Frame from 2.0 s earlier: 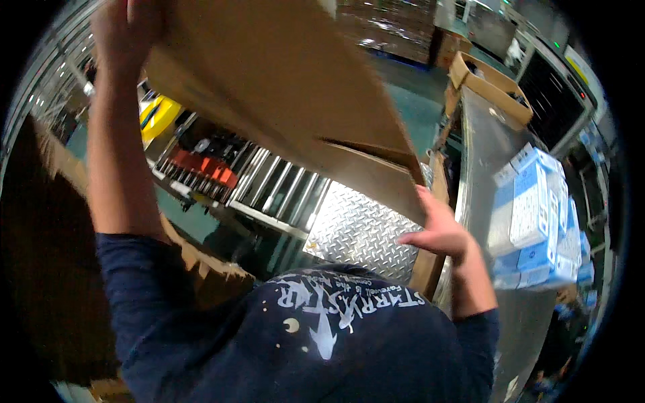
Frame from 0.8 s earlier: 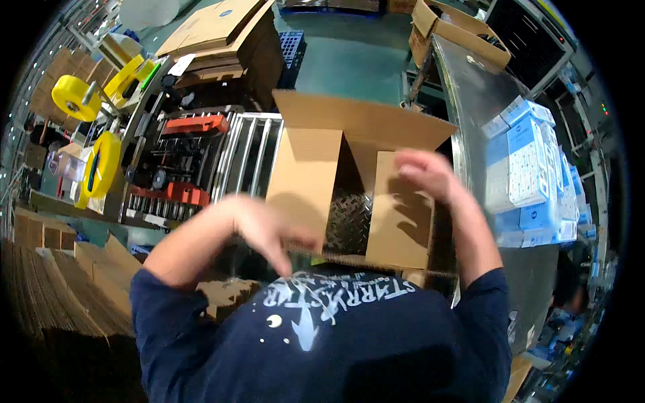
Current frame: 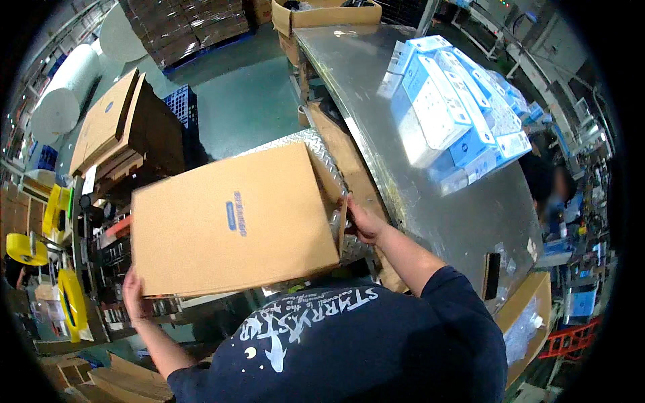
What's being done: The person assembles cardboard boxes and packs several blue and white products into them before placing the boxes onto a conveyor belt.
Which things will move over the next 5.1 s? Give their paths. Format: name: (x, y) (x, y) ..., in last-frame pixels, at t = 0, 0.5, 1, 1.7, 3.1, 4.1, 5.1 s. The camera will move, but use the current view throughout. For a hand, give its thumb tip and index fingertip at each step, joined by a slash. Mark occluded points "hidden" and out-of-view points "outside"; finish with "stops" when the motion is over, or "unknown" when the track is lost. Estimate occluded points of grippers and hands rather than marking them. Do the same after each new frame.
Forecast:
brown cardboard box: (234, 220) (296, 223) (303, 225) (310, 223) stops
bunch of three blue and white tissue packs: (448, 106) (448, 106) (448, 106) (435, 93) (308, 238) (377, 221) (377, 221)
bunch of three blue and white tissue packs: hidden hidden hidden hidden hidden (457, 139) (487, 164)
left hand: (141, 275)/(146, 261) (218, 245)/(213, 232) (277, 271)/(253, 243) (421, 111)/(402, 96) (293, 221)/(290, 205) (439, 171)/(457, 144) (447, 161)/(429, 130)
right hand: (348, 194)/(332, 197) (381, 193)/(376, 174) (425, 148)/(429, 140) (449, 96)/(461, 89) (397, 270)/(387, 234) (479, 134)/(484, 120) (487, 178)/(488, 168)

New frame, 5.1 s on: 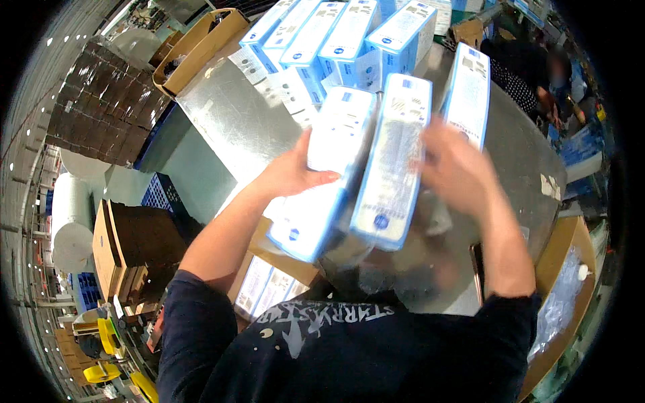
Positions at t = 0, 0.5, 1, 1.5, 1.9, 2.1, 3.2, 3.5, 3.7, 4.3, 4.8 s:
brown cardboard box: (272, 277) (272, 277) (272, 277) (272, 277) (272, 277) (272, 277) (272, 277) (272, 287) (244, 301) (226, 307) (239, 288)
bunch of three blue and white tissue packs: (388, 161) (399, 209) (182, 301) (267, 305) (264, 316) (267, 320) (201, 355) (176, 363) (176, 363) (176, 363) hidden
small clear plastic label: hidden hidden hidden (476, 299) (508, 234) (475, 204) hidden hidden hidden hidden hidden
left hand: (338, 178)/(314, 136) (339, 233)/(339, 200) (129, 319)/(143, 279) (254, 324)/(231, 298) (243, 300)/(239, 283) (303, 278)/(305, 253) (245, 332)/(245, 322) (220, 330)/(216, 322) (196, 341)/(194, 332) (227, 336)/(200, 321) (191, 303)/(184, 300)
right hand: (414, 168)/(417, 144) (459, 199)/(447, 196) (331, 371)/(309, 347) (339, 299)/(338, 275) (514, 223)/(518, 221) (492, 192)/(489, 187) (261, 320)/(257, 308) (319, 301)/(319, 304) (283, 320)/(289, 316) (178, 291)/(181, 281) (247, 289)/(251, 283)

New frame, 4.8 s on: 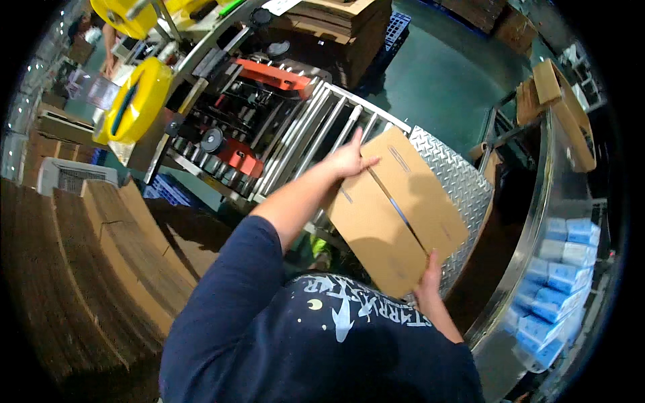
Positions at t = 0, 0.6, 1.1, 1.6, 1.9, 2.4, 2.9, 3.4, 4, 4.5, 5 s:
brown cardboard box: (398, 214) (284, 108) (258, 102) (176, 272) hidden hidden hidden hidden hidden hidden hidden
brown cardboard box: hidden hidden hidden hidden hidden hidden (430, 293) (495, 326) (453, 261) (474, 264) (482, 289)
left hand: (376, 161)/(357, 134) (288, 115)/(275, 87) (251, 136)/(239, 115) unknown
right hand: (433, 251)/(428, 243) (312, 115)/(326, 110) (365, 258)/(364, 258) (392, 269)/(389, 263) (392, 276)/(391, 270) (432, 308)/(480, 268) (422, 342)/(434, 305) (506, 275)/(510, 263) (449, 253)/(457, 230) (485, 277)/(471, 260) (491, 276)/(508, 261)

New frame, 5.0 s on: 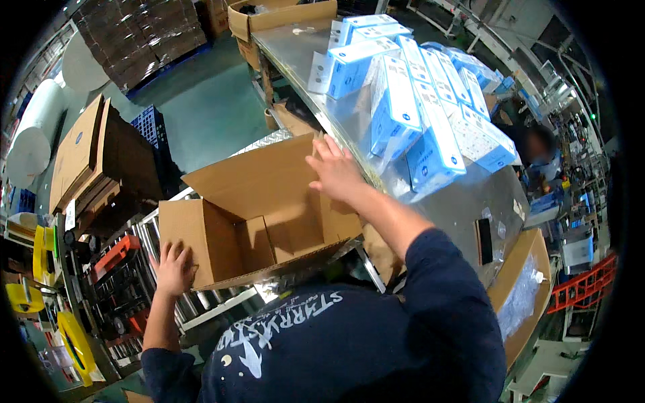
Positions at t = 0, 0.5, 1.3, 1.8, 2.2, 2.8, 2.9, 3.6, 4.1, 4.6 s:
brown cardboard box: (264, 222) (302, 218) (358, 144) stops
bunch of three blue and white tissue packs: (433, 136) (433, 136) (432, 146) (428, 131) (281, 171) (299, 226) (299, 226) (299, 226) (299, 226) hidden
bunch of three blue and white tissue packs: hidden hidden (378, 72) (378, 72) (378, 72) (378, 72) (368, 76) (400, 156) (229, 197) (295, 250)
small clear plastic label: hidden hidden hidden hidden hidden hidden hidden hidden (501, 217) (485, 212)
left hand: (197, 272)/(183, 248) (236, 283)/(228, 267) (400, 151)/(386, 132) (379, 194)/(388, 157) (219, 192)/(239, 161) (319, 146)/(317, 140) (325, 86)/(315, 67) (373, 141)/(365, 135) (147, 201)/(152, 174) (281, 221)/(283, 183)
right hand: (315, 184)/(312, 158) (355, 239)/(344, 221) (462, 167)/(447, 172) (454, 204)/(458, 175) (371, 276)/(350, 251) (425, 90)/(428, 84) (400, 82)/(407, 75) (437, 164)/(428, 158) (370, 299)/(348, 275) (486, 213)/(489, 211)

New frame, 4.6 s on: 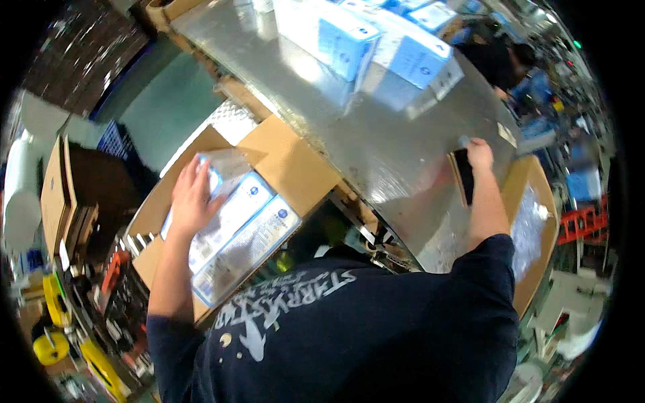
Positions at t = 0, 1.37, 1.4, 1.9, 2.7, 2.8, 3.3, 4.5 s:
brown cardboard box: (237, 217) (183, 259) (185, 257) (167, 262) (141, 269) (157, 264) (131, 274) (113, 294)
bunch of three blue and white tissue packs: (232, 227) (170, 271) (166, 267) (166, 267) hidden hidden hidden hidden
left hand: (219, 198)/(207, 160) (203, 234)/(200, 223) (197, 235)/(194, 222) (207, 316)/(180, 285) (134, 254)/(126, 252) (146, 254)/(137, 243) (119, 264)/(110, 256) (179, 294)/(174, 287)
right hand: (468, 143)/(472, 140) (247, 200)/(244, 183) (253, 190)/(251, 173) (188, 245)/(178, 237) (166, 232)/(169, 205) (201, 221)/(210, 194) (174, 237)/(178, 225) (294, 45)/(280, 29)

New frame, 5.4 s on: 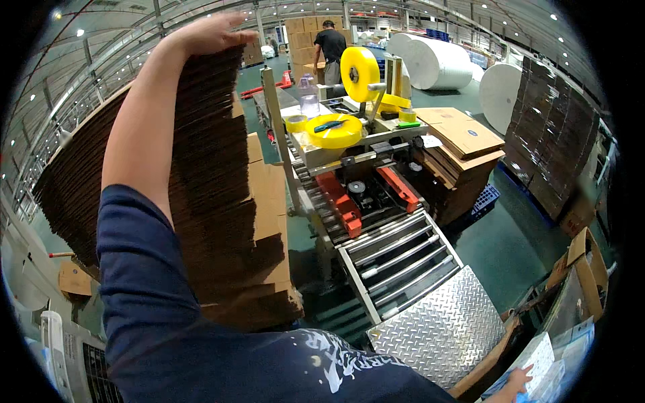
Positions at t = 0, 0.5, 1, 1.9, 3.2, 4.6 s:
brown cardboard box: hidden hidden hidden (495, 294) (480, 320) (446, 336)
blue and white tissue pack: (529, 368) (533, 374) (524, 400) hidden hidden hidden
right hand: (517, 374)/(534, 366) (523, 365)/(537, 353) (511, 385)/(519, 374) (519, 341)/(532, 326) (515, 316)/(523, 310) (444, 389)/(443, 389)

